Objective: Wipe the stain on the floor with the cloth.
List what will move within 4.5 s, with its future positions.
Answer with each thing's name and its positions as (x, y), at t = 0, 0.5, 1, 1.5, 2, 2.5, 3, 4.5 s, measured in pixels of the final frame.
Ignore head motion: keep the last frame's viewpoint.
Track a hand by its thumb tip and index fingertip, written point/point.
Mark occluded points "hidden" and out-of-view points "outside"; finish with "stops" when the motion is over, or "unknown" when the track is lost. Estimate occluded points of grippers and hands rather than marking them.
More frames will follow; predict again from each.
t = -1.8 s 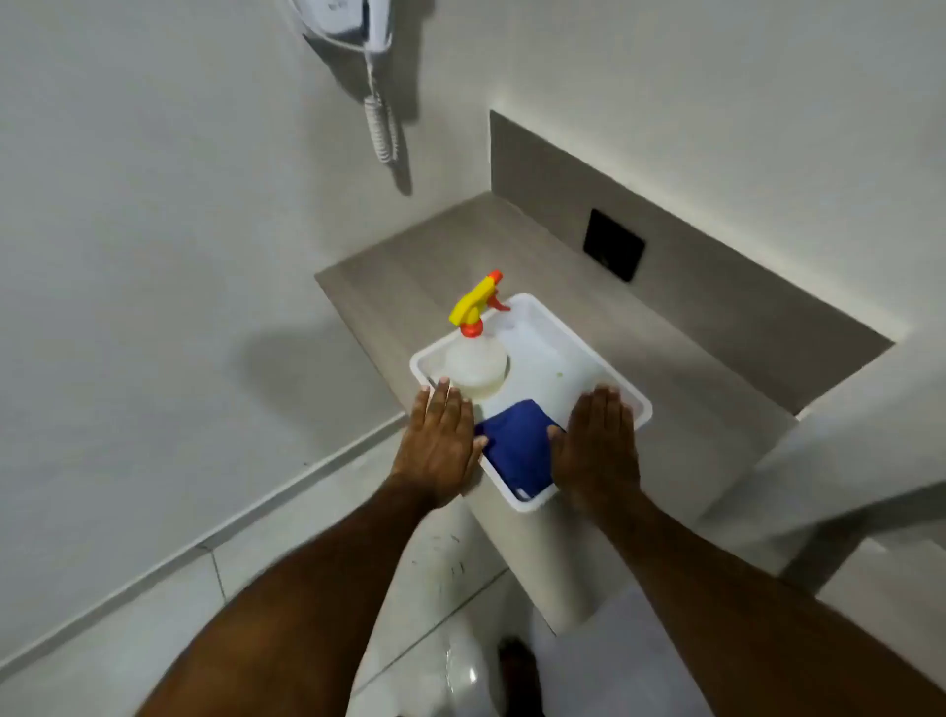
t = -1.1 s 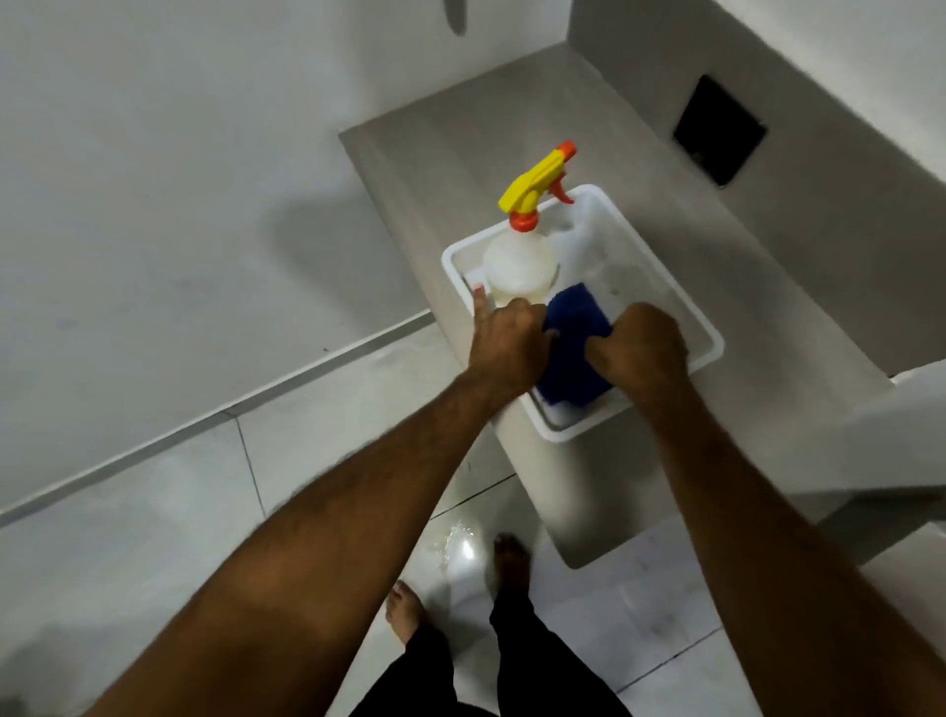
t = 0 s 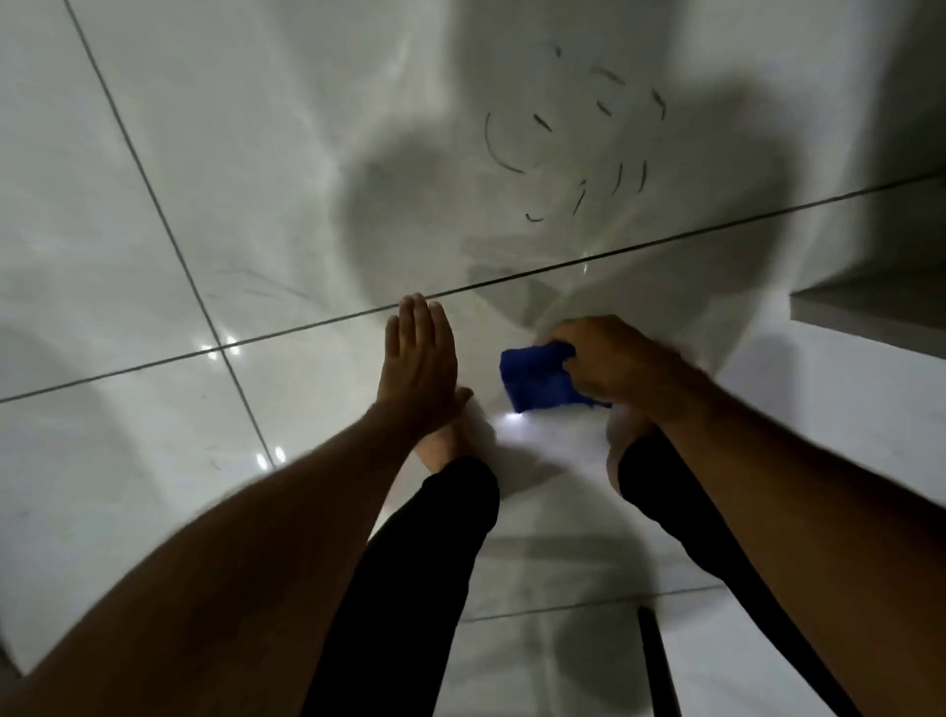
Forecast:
blue folded cloth: (547, 377) (541, 346) (618, 309) (630, 236) (608, 261) (452, 285) (578, 248) (523, 116)
left hand: (471, 393)/(430, 305) (452, 362)/(409, 258) (452, 359)/(407, 258) (457, 358)/(408, 258) (455, 357)/(390, 241) (443, 352)/(378, 241) (445, 350)/(380, 237) (477, 255)/(387, 127)
right hand: (571, 369)/(554, 356) (506, 382)/(524, 328) (601, 348)/(592, 298) (608, 281)/(609, 227) (622, 290)/(587, 263) (452, 322)/(421, 286) (527, 283)/(559, 227) (511, 169)/(496, 109)

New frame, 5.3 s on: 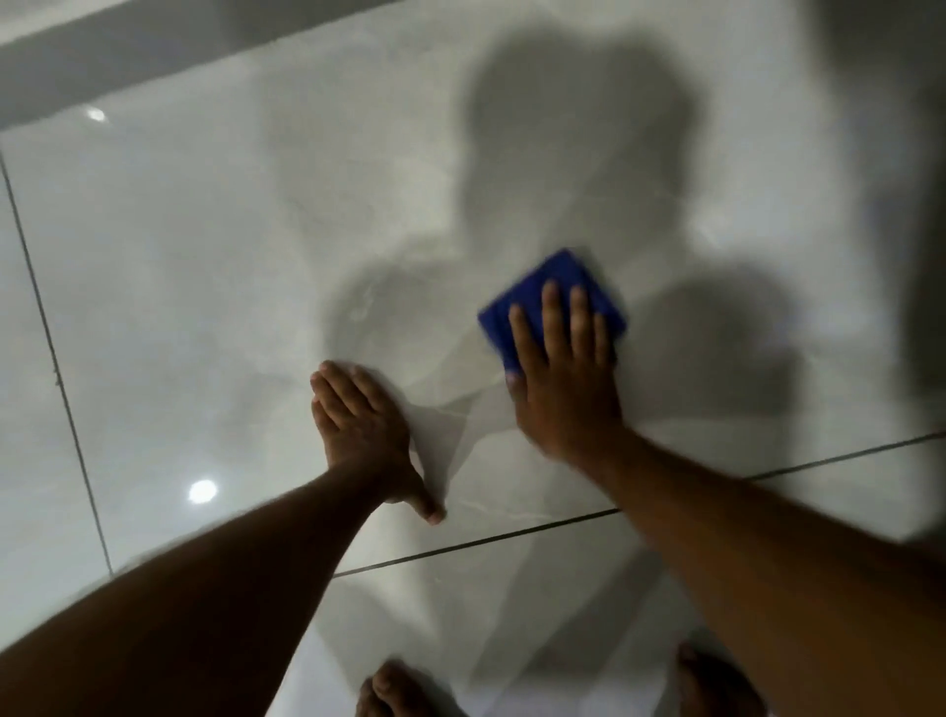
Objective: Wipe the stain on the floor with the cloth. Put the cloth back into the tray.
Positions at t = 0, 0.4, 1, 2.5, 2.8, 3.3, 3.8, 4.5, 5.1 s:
blue folded cloth: (553, 318) (525, 245) (572, 389) (621, 330) (506, 475) (609, 295) (434, 521) hidden hidden
left hand: (460, 513)/(337, 369) (457, 512)/(335, 366) (453, 516)/(339, 366) (356, 580)/(253, 436) (353, 581)/(256, 437) (349, 582)/(255, 435) (354, 584)/(263, 458) unknown
right hand: (512, 371)/(521, 303) (487, 297)/(497, 231) (514, 414)/(564, 362) (592, 379)/(598, 322) (443, 489)/(483, 447) (574, 344)/(588, 286) (411, 575)/(409, 514) unknown

